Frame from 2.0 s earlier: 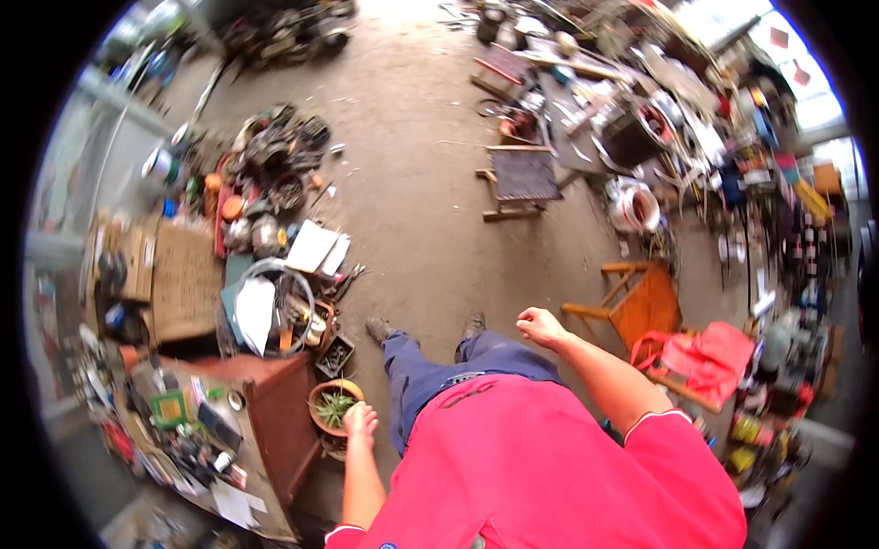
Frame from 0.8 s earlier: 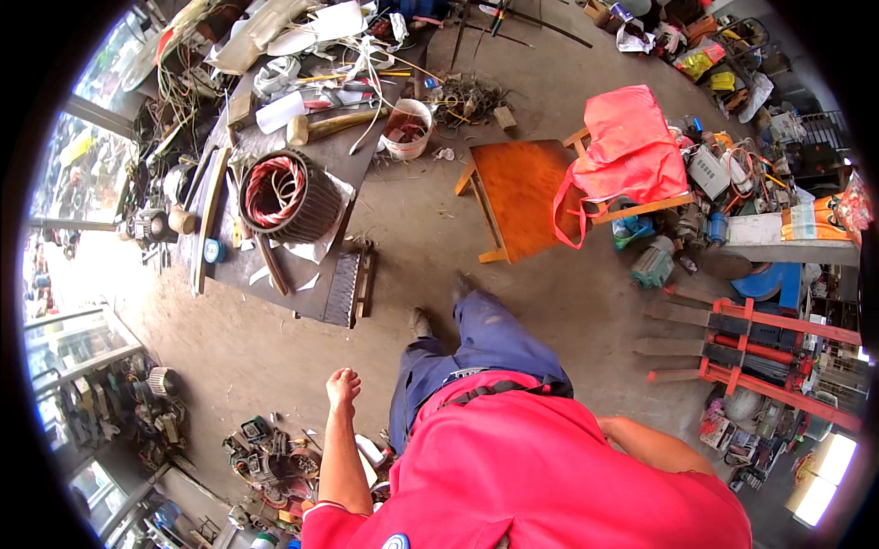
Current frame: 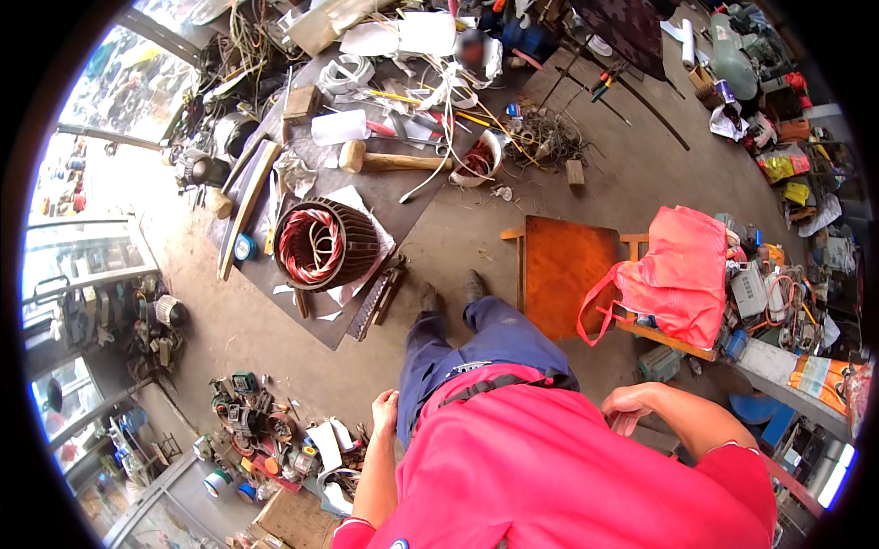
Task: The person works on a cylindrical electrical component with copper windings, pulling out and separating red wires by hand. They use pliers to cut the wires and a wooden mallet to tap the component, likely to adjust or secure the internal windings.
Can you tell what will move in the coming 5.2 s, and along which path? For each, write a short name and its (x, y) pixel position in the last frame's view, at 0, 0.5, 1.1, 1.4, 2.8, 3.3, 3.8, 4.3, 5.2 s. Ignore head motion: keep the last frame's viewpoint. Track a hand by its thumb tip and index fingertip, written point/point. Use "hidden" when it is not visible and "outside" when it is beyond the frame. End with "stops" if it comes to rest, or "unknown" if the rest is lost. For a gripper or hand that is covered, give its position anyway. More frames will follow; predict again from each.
left hand: (396, 389)/(397, 388) (341, 366)/(345, 367) (362, 358)/(365, 358) (365, 377)/(368, 378) (557, 331)/(562, 335) (502, 357)/(504, 360) (464, 356)/(457, 354) (444, 354)/(442, 351) (305, 273)/(297, 268)
right hand: (598, 417)/(600, 427) (567, 438)/(557, 441) (520, 462)/(513, 461) (542, 445)/(537, 449) (548, 239)/(543, 222) (512, 258)/(504, 235) (493, 257)/(487, 231) (494, 263)/(487, 235) (494, 259)/(484, 240)

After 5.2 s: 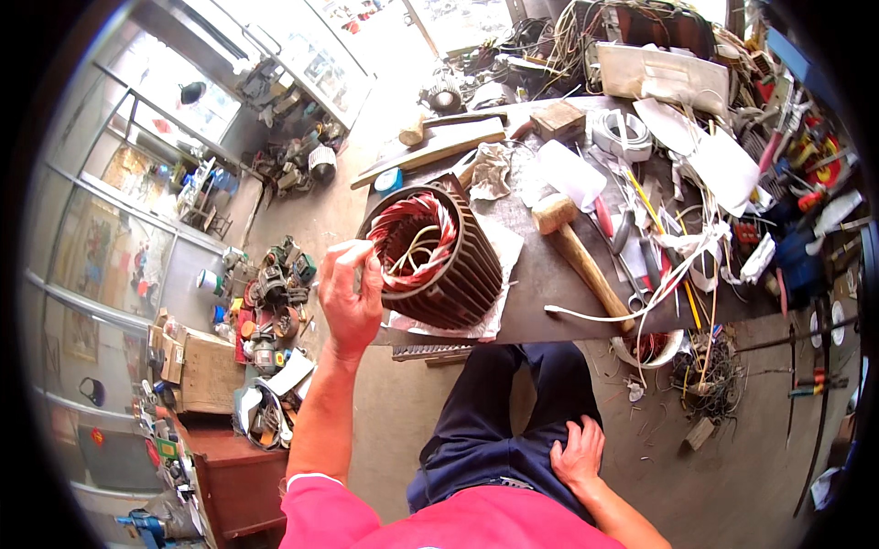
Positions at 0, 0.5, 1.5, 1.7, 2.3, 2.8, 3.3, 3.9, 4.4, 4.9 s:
left hand: (373, 259)/(369, 246) (387, 253)/(387, 249) (440, 203)/(450, 193) (440, 202)/(451, 195) (413, 201)/(423, 190) (435, 246)/(433, 237) (429, 270)/(442, 265) (434, 242)/(444, 244) (427, 247)/(429, 245) (423, 262)/(434, 262)
right hand: (558, 445)/(572, 422) (571, 420)/(581, 402) (467, 225)/(462, 200) (467, 219)/(459, 203) (462, 212)/(463, 198) (503, 283)/(499, 263) (495, 303)/(490, 286) (483, 292)/(478, 277) (490, 288)/(481, 267) (473, 255)/(460, 240)

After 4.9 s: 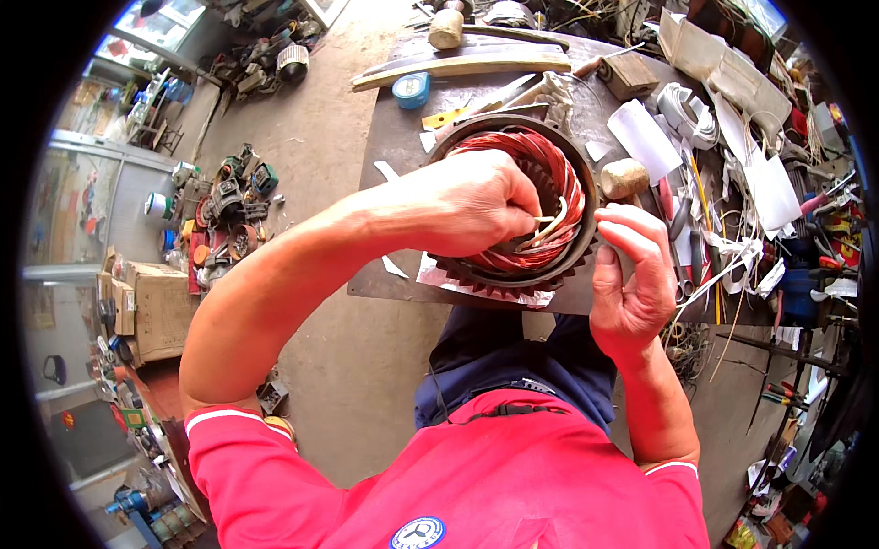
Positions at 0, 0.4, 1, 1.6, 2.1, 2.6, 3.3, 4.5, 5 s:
left hand: (520, 229)/(523, 226) (491, 246)/(504, 238) (497, 284)/(519, 259) (514, 281)/(530, 244) (520, 262)/(533, 236) (502, 242)/(516, 208) (487, 264)/(490, 250) (508, 291)/(481, 265) (421, 126)/(430, 100)
right hand: (603, 244)/(602, 226) (534, 249)/(541, 241) (594, 258)/(603, 234) (574, 262)/(594, 249) (555, 249)/(560, 223) (535, 250)/(544, 240) (513, 267)/(538, 260) (525, 264)/(544, 264) (573, 270)/(606, 223)

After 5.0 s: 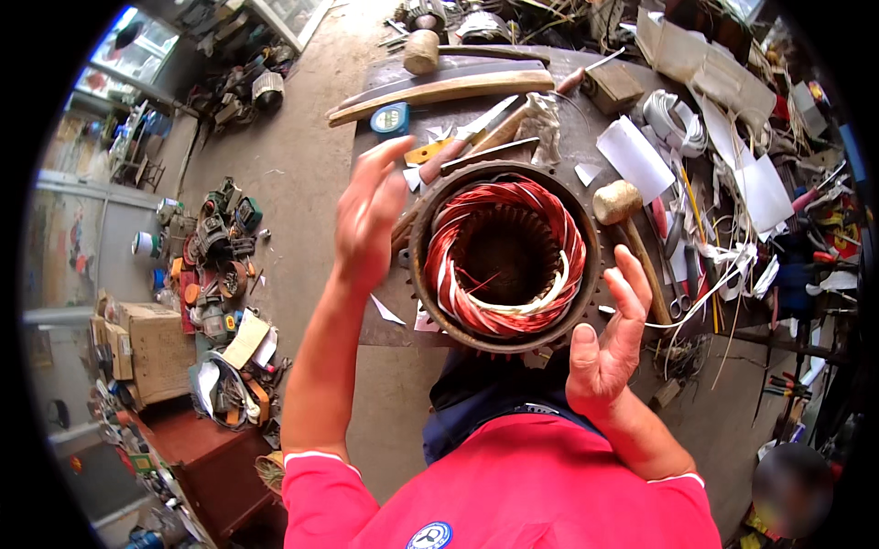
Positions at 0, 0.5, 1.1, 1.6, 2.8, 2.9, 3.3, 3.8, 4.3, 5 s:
finned motor stator with copper windings: (503, 255) (506, 252) (520, 272) (520, 279) stops
left hand: (406, 182)/(412, 146) (430, 150)/(466, 155) (442, 338)/(430, 293) (386, 279)/(395, 247) (523, 272)/(530, 246) (525, 274)/(528, 246) (544, 281)/(540, 273) (544, 246)/(530, 228) (555, 272)/(529, 251) (556, 222)/(546, 211)
right hand: (575, 326)/(607, 275) (554, 318)/(581, 270) (602, 214)/(572, 171) (620, 301)/(623, 245) (621, 274)/(619, 246) (622, 280)/(621, 253) (617, 306)/(616, 277) (623, 315)/(625, 287) (613, 324)/(615, 298) (611, 327)/(613, 300)

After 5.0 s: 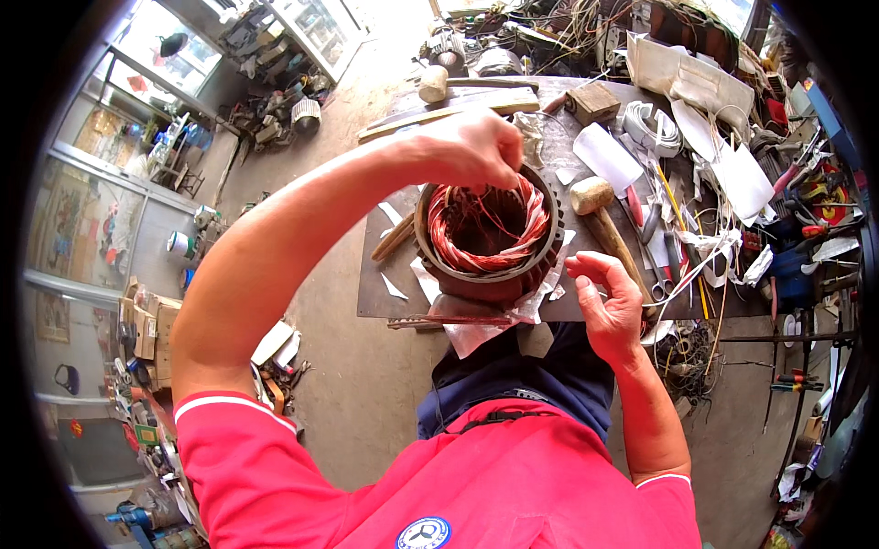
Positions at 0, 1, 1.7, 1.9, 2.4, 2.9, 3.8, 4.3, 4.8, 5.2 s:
left hand: (511, 180)/(504, 173) (489, 153)/(504, 115) outside (525, 51)/(525, 31) outside (418, 201)/(430, 193) outside (485, 231)/(474, 204) (501, 181)/(505, 186) (457, 67)/(471, 81)
right hand: (577, 279)/(577, 255) (626, 104)/(606, 108) (683, 38)/(653, 48) (605, 10)/(582, 38) outside (817, 108)/(806, 103) (522, 180)/(520, 187) (712, 15)/(684, 1) (798, 120)/(790, 97) (510, 222)/(512, 171)

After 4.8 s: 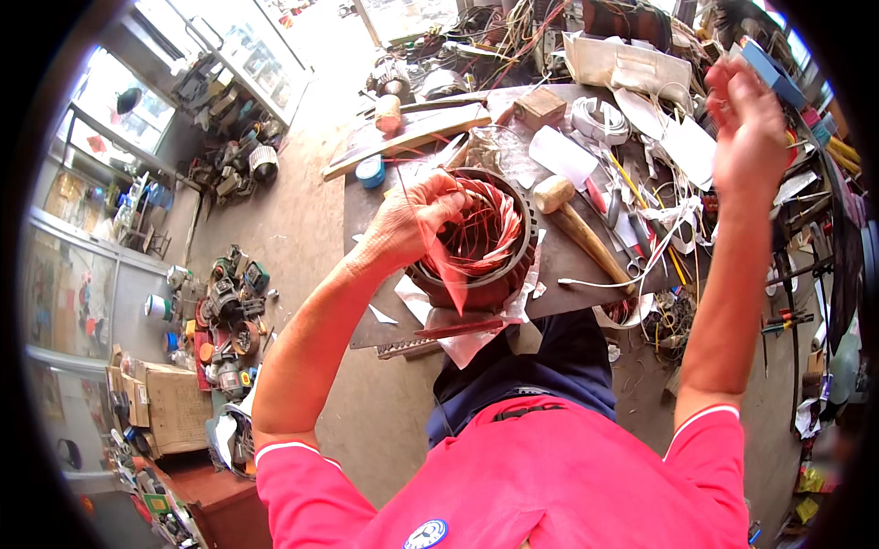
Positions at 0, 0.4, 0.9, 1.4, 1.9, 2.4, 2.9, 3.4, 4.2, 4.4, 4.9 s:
thin red binding strip: hidden hidden hidden hidden hidden (465, 188) (549, 110) (548, 276) hidden hidden hidden
left hand: (465, 195)/(469, 200) (414, 95)/(428, 106) (447, 228)/(442, 212) (408, 175)/(412, 186) (419, 186)/(421, 167) (413, 106)/(409, 90) (303, 178)/(313, 169) (436, 239)/(438, 220) (273, 193)/(284, 190) (407, 244)/(408, 234) (415, 229)/(419, 225)
right hand: (729, 77)/(718, 58) (481, 232)/(474, 184) (484, 207)/(480, 203) (501, 171)/(501, 169) (442, 232)/(433, 199) (443, 189)/(440, 195) outside unknown

